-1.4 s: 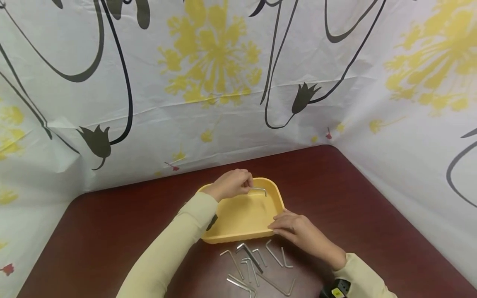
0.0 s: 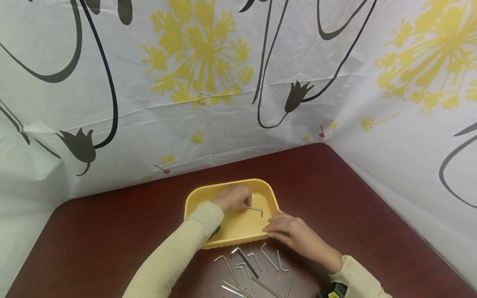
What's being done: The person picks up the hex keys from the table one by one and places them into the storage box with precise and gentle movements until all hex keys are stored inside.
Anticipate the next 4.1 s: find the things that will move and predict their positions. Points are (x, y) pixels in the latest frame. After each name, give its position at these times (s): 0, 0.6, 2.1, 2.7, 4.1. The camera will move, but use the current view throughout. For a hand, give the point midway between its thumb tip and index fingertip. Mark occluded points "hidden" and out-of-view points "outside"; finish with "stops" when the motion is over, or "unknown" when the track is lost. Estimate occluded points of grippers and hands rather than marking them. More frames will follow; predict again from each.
left hand: (252, 207) (250, 204) (238, 216) (236, 239) (232, 288)

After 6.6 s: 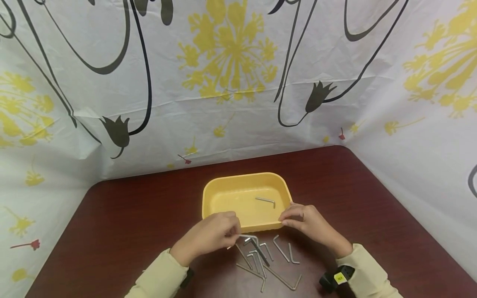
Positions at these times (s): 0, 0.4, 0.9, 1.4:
silver hex key: (248, 236) (252, 219) (251, 204) (254, 190)
left hand: (240, 236) (242, 218) (244, 205) (248, 190)

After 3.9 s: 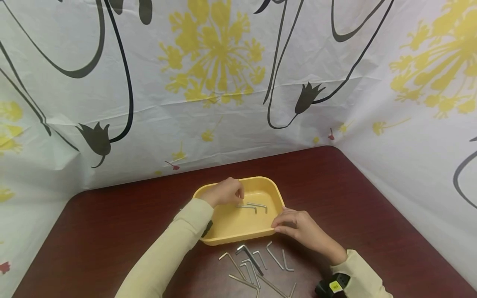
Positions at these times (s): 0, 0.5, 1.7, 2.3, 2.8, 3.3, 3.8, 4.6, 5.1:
left hand: (246, 200) (246, 198) (243, 225) (245, 247) (246, 266) (245, 278) (241, 282) (238, 284) (236, 276)

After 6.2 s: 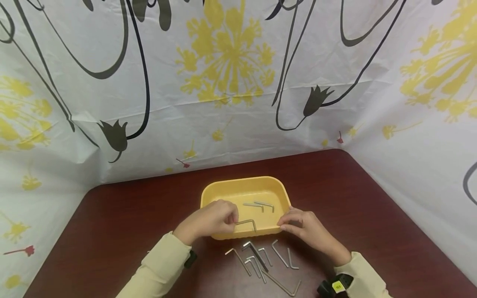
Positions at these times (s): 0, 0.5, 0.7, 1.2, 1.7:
dull steel hex key: (244, 222) (244, 206) (245, 201) (247, 195) (254, 193)
left hand: (237, 225) (238, 210) (239, 205) (242, 197) (251, 196)

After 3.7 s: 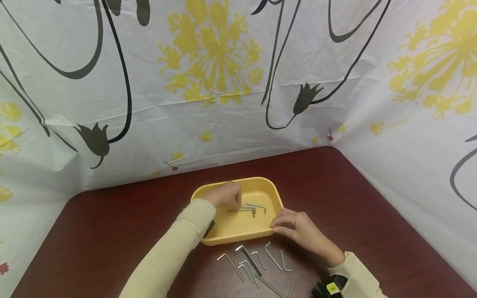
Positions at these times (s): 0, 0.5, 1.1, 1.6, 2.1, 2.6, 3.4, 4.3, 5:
left hand: (238, 206) (240, 200) (238, 208) (239, 226) (233, 247) (232, 264) (235, 264) (231, 267) (230, 266)

